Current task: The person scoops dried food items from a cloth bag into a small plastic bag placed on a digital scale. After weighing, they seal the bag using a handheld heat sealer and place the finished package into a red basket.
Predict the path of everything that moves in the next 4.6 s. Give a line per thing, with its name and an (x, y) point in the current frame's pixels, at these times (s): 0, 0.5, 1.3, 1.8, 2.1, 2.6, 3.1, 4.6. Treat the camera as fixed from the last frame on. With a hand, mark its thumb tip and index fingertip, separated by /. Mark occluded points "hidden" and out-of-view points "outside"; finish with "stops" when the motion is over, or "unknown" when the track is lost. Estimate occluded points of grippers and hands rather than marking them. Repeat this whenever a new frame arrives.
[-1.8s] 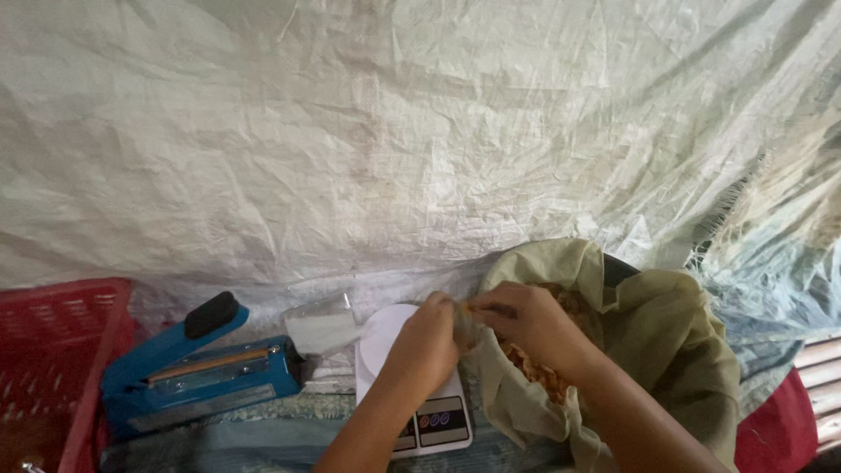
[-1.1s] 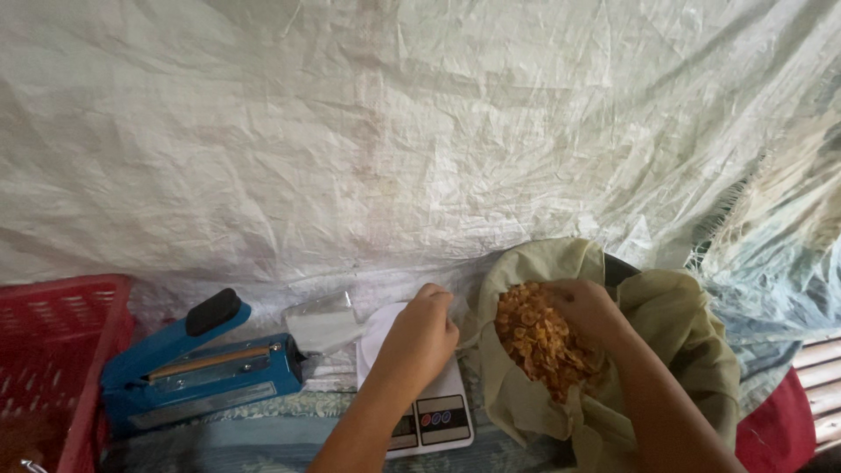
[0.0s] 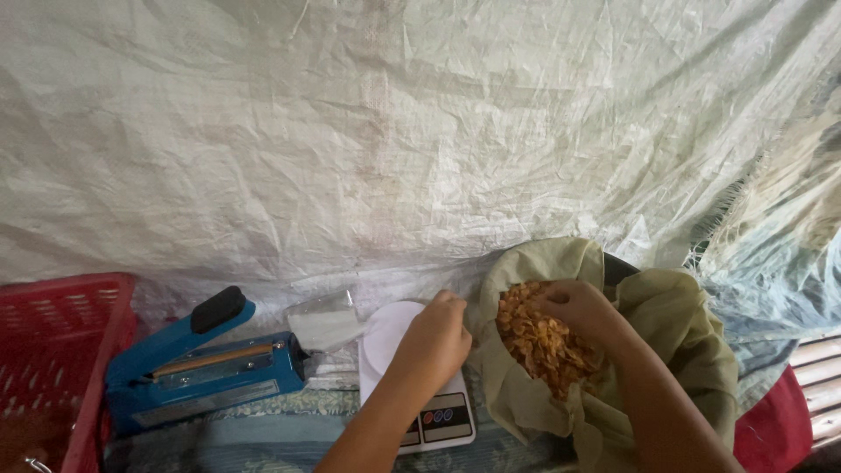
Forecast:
left hand: (459, 329)/(461, 312) (451, 333)/(453, 313) (445, 318)/(447, 297) (445, 319)/(449, 295) (446, 320)/(448, 298) (453, 322)/(456, 300) (455, 324)/(456, 300) (457, 326)/(460, 306)
right hand: (535, 305)/(542, 308) (497, 302)/(499, 303) (538, 321)/(546, 293) (570, 290)/(559, 279) (562, 298)/(560, 294) (554, 298)/(557, 290) (545, 291)/(543, 285) (553, 315)/(557, 318)

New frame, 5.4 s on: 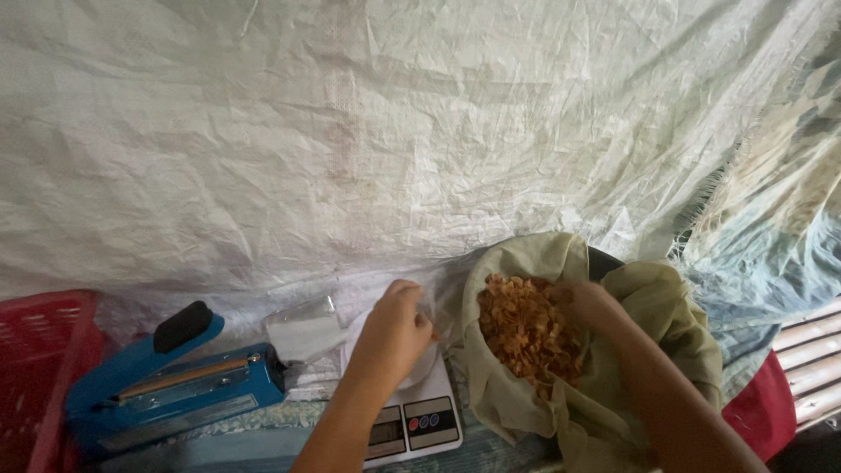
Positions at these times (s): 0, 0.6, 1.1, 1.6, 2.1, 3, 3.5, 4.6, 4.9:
small clear plastic bag: (431, 315) (445, 326) (449, 328) (448, 328) (446, 333) (415, 310) (412, 310) (408, 316) (402, 312)
left hand: (421, 319)/(421, 294) (440, 343)/(440, 336) (437, 328)/(438, 304) (445, 350)/(437, 325) (433, 331)/(437, 306) (407, 305)/(403, 285) (400, 309)/(398, 285) (400, 305)/(397, 281) (394, 303)/(391, 278)
right hand: (554, 303)/(557, 306) (474, 301)/(468, 291) (540, 318)/(549, 315) (475, 301)/(472, 300) (509, 340)/(509, 335) (460, 349)/(456, 339) (452, 362)/(457, 350) (431, 334)/(424, 328) (474, 280)/(473, 278)

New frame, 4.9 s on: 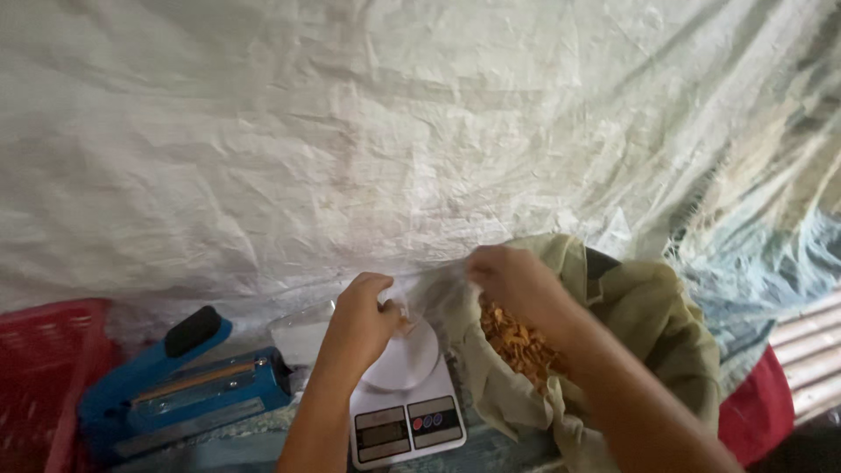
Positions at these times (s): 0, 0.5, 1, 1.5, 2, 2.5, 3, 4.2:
small clear plastic bag: (399, 311) (415, 315) (415, 316) (417, 319) stops
left hand: (392, 303)/(389, 280) (407, 307)/(404, 284) (410, 307)/(406, 284) (410, 311)/(408, 288) (410, 312)/(407, 289) (411, 316)/(409, 290) (421, 326)/(426, 312) (397, 308)/(404, 293)
right hand: (468, 280)/(467, 279) (512, 304)/(505, 298) (534, 286)/(525, 277) (535, 311)/(521, 304) (525, 306)/(513, 299) (517, 298)/(504, 283) (503, 295)/(501, 289) (443, 304)/(445, 308)

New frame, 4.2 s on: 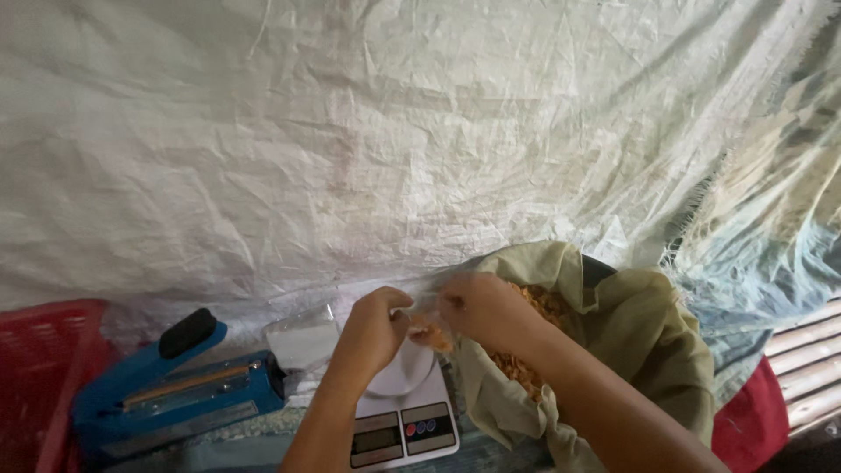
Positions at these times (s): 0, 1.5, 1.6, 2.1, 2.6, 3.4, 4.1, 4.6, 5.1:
small clear plastic bag: (426, 325) (430, 322) (429, 323) (429, 320) (428, 321) (429, 331) (444, 337) (430, 331) (450, 342)
left hand: (401, 315)/(408, 301) (413, 315)/(414, 298) (413, 314)/(414, 297) (413, 316)/(416, 296) (416, 316)/(417, 293) (418, 323)/(419, 299) (438, 339)/(446, 317) (418, 326)/(420, 300) (447, 354)/(445, 326)
right hand: (446, 312)/(449, 316) (516, 343)/(521, 307) (522, 335)/(522, 307) (545, 298)/(539, 291) (535, 347)/(537, 333) (500, 307)/(503, 308) (500, 310)/(497, 303) (509, 358)/(513, 351) (495, 315)/(497, 309)

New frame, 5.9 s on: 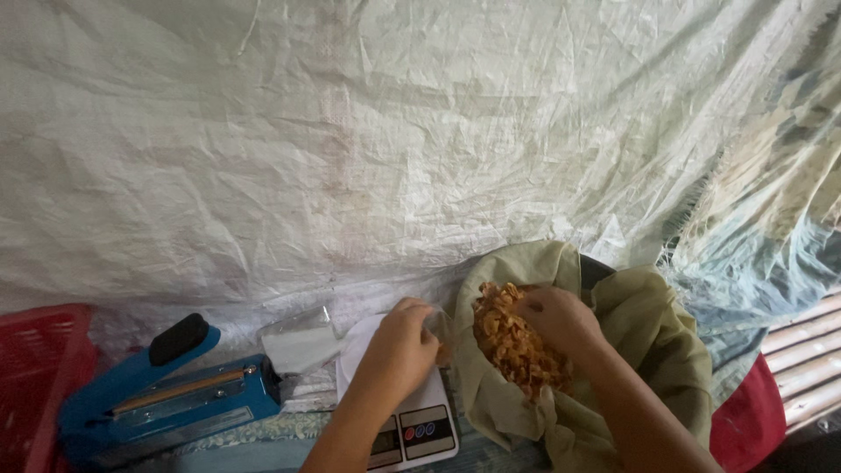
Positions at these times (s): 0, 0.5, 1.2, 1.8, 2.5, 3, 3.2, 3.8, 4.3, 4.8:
left hand: (430, 343)/(432, 316) (421, 333)/(421, 308) (429, 337)/(430, 311) (419, 331)/(418, 307) (416, 328)/(418, 304) (421, 329)/(420, 306) (424, 333)/(425, 308) (422, 335)/(423, 309) (412, 324)/(413, 301) (415, 325)/(414, 302)
right hand: (514, 309)/(519, 305) (499, 294)/(499, 295) (503, 289)/(502, 282) (500, 314)/(498, 297) (514, 306)/(507, 299) (520, 325)/(526, 318) (525, 310)/(526, 308) (495, 297)/(487, 287) (523, 320)/(516, 307) (531, 293)/(523, 288)

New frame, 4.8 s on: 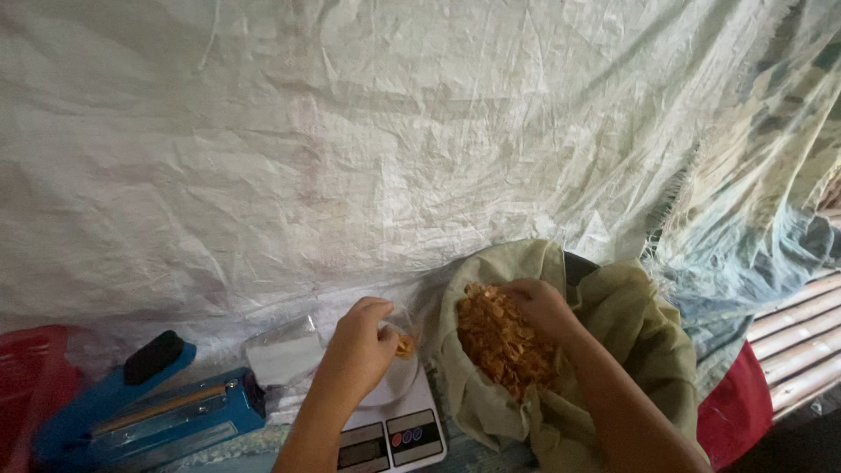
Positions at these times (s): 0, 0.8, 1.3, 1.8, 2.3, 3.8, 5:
right hand: (510, 293)/(503, 289) (481, 297)/(480, 294) (490, 270)/(485, 267) (486, 299)/(488, 299) (493, 300)/(493, 300) (519, 297)/(510, 292) (503, 310)/(506, 307)

